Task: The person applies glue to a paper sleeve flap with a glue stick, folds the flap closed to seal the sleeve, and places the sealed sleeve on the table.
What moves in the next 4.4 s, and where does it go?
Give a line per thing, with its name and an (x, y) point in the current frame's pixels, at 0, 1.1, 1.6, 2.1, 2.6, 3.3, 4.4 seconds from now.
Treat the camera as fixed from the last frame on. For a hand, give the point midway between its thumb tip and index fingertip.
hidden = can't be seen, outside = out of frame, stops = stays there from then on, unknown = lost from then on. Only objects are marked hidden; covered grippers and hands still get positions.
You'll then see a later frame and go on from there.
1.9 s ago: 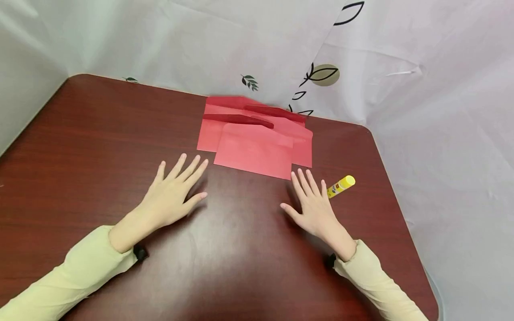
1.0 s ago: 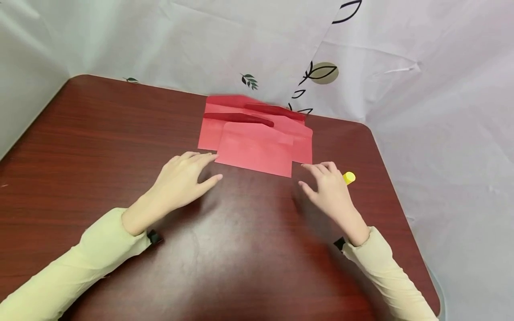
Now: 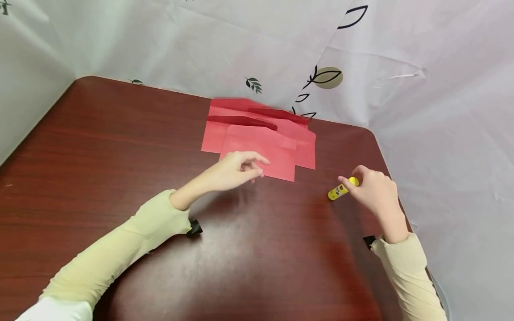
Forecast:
yellow glue stick: (341, 190) (316, 185) (283, 190) (272, 193) (270, 195) (269, 200) (268, 209)
yellow glue stick cap: (353, 182) (330, 177) (300, 183) (291, 188) (290, 192) (290, 199) (293, 208)
left hand: (262, 169) (273, 182) (279, 191) (274, 195) (273, 197) (270, 204) (269, 210)
right hand: (348, 180) (320, 179) (290, 186) (280, 192) (278, 198) (277, 206) (280, 213)

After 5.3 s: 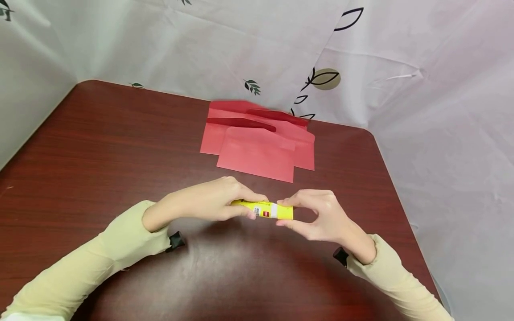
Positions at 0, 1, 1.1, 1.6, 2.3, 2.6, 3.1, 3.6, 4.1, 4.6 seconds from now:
yellow glue stick: (258, 209) (260, 203) (259, 203) (259, 198) (251, 185) (254, 187) (260, 184) (263, 185) (268, 182) (269, 168)
yellow glue stick cap: (285, 212) (289, 203) (289, 204) (292, 198) (305, 185) (309, 186) (322, 195) (326, 204) stops
left hand: (259, 217) (262, 208) (261, 208) (260, 203) (251, 189) (254, 189) (261, 188) (264, 185) (267, 180) (265, 168)
right hand: (274, 219) (281, 209) (281, 209) (283, 205) (297, 192) (302, 190) (318, 199) (324, 209) (310, 201) (279, 179)

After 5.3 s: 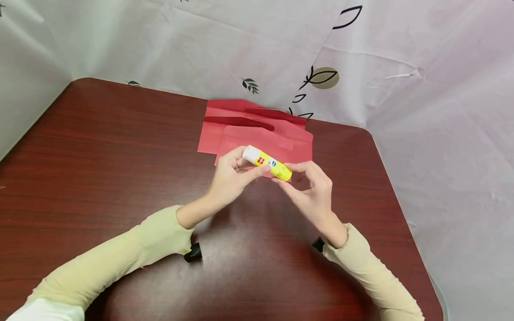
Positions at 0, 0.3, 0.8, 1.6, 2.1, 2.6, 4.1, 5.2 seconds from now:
yellow glue stick: (267, 163) (267, 165) (264, 163) (263, 164) (265, 167) (264, 166) (265, 168) (289, 162)
left hand: (263, 163) (264, 167) (258, 164) (259, 164) (262, 169) (261, 167) (263, 170) (221, 124)
right hand: (278, 174) (276, 178) (272, 175) (276, 175) (276, 174) (272, 174) (280, 175) (299, 156)

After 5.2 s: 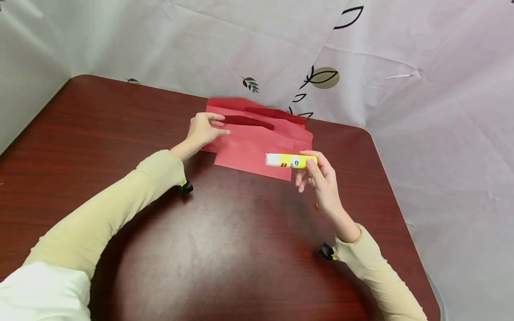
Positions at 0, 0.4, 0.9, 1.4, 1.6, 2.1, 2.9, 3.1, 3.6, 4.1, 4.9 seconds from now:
yellow glue stick: (291, 161) (294, 164) (294, 165) (297, 166) (298, 169) (300, 169) (304, 174) (302, 174) (302, 173) (306, 170) (294, 172)
red paper envelope: (254, 152) (254, 152) (257, 153) (257, 151) (255, 150) (254, 162) (257, 191) stops
left hand: (222, 123) (221, 129) (222, 135) (220, 132) (217, 134) (215, 146) (219, 173) (217, 176) (214, 178) (218, 177) (233, 223)
right hand: (301, 156) (304, 160) (304, 162) (309, 163) (310, 165) (311, 166) (314, 170) (313, 170) (312, 169) (312, 167) (297, 165)

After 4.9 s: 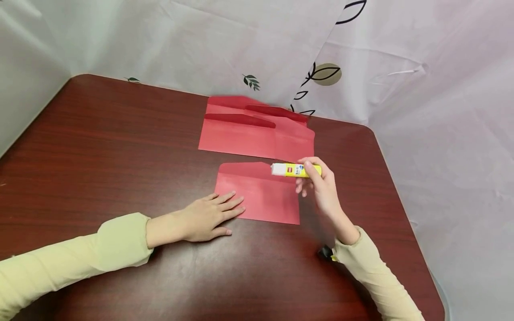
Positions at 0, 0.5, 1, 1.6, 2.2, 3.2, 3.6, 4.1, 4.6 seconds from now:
yellow glue stick: (296, 170) (264, 164) (233, 168) (223, 170) (231, 171) (265, 175) (276, 177) (296, 181) (302, 182)
right hand: (299, 163) (260, 161) (224, 165) (214, 168) (223, 170) (256, 175) (269, 178) (290, 179) (297, 180)

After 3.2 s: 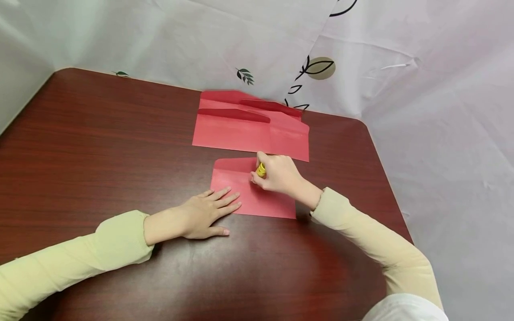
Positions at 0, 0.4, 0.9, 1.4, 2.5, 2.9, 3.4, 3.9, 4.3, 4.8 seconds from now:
yellow glue stick: (261, 171) (272, 172) (292, 176) (298, 177) (292, 179) (285, 178) (272, 175) (259, 175) (240, 173) (225, 171)
right hand: (252, 171) (265, 173) (286, 175) (293, 175) (285, 177) (278, 177) (265, 177) (249, 176) (231, 175) (215, 172)

